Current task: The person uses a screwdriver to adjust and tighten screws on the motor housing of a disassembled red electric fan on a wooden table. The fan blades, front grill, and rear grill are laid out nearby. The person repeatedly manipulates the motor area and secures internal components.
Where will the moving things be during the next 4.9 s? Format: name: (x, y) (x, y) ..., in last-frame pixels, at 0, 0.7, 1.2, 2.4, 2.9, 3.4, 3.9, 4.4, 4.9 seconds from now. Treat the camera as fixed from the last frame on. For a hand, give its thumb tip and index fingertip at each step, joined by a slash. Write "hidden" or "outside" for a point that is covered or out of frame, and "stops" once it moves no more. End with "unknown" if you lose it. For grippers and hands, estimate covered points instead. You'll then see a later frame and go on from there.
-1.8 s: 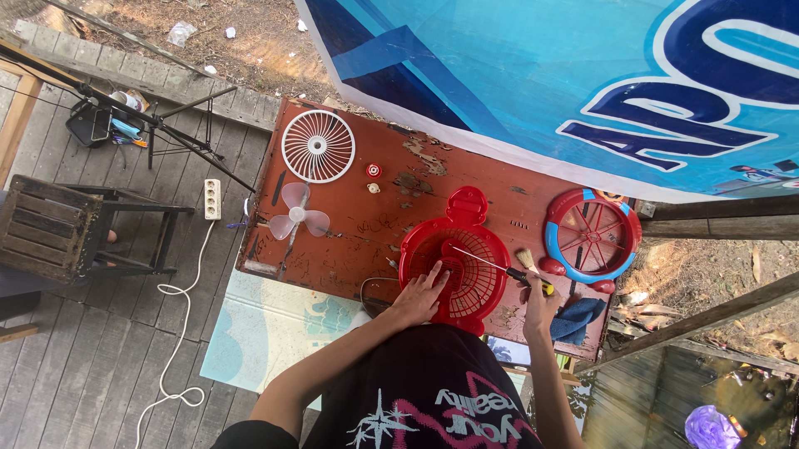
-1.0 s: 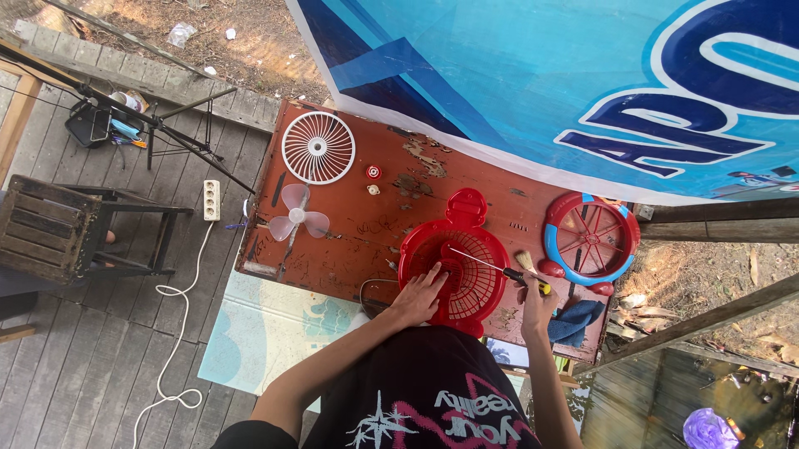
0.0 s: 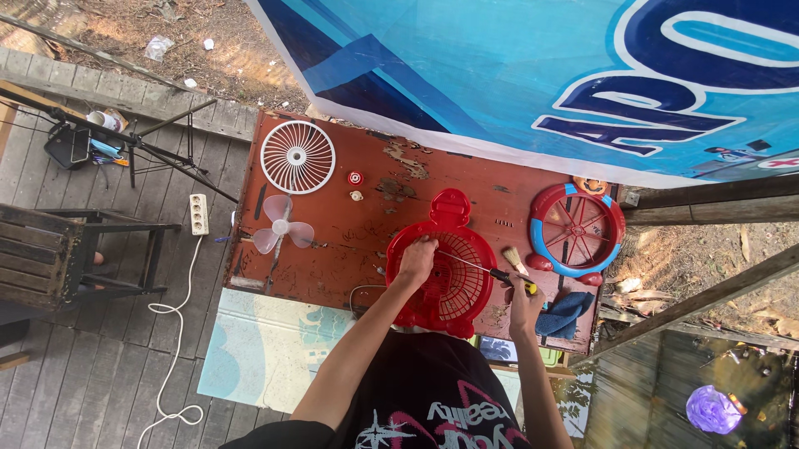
left hand: (429, 251)/(432, 249) (426, 253)/(430, 243) (432, 246)/(432, 247) (454, 285)/(423, 248) (458, 288)/(423, 250) (454, 301)/(424, 256) (455, 304)/(424, 256) (443, 304)/(425, 259) (446, 303)/(430, 258)
right hand: (515, 274)/(508, 273) (515, 275)/(509, 273) (505, 276)/(503, 272) (500, 275)/(498, 270) stops

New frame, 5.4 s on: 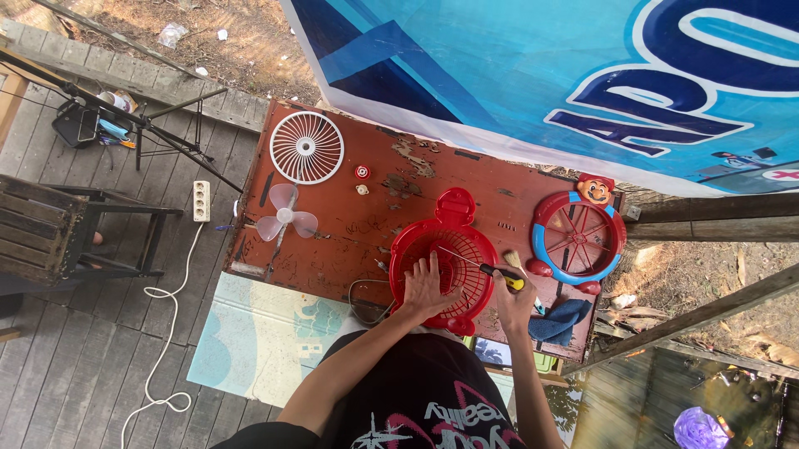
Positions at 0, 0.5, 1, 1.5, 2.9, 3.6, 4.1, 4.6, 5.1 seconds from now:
screwdriver with black and yellow handle: (486, 268) (487, 267) (488, 264) (484, 260) (476, 256) (476, 257) (454, 252) (450, 243) (448, 242)
left hand: (458, 293)/(430, 253) (430, 253)/(436, 243) (434, 252)/(434, 241) (458, 286)/(427, 243) (446, 295)/(432, 255) stops
right hand: (497, 272)/(496, 267) (498, 271)/(496, 265) (499, 269)/(499, 265) (494, 262)/(497, 259) (482, 257)/(487, 254) (482, 259)/(485, 254) (449, 256)/(457, 245) (450, 244)/(465, 237) (449, 248)/(462, 240)

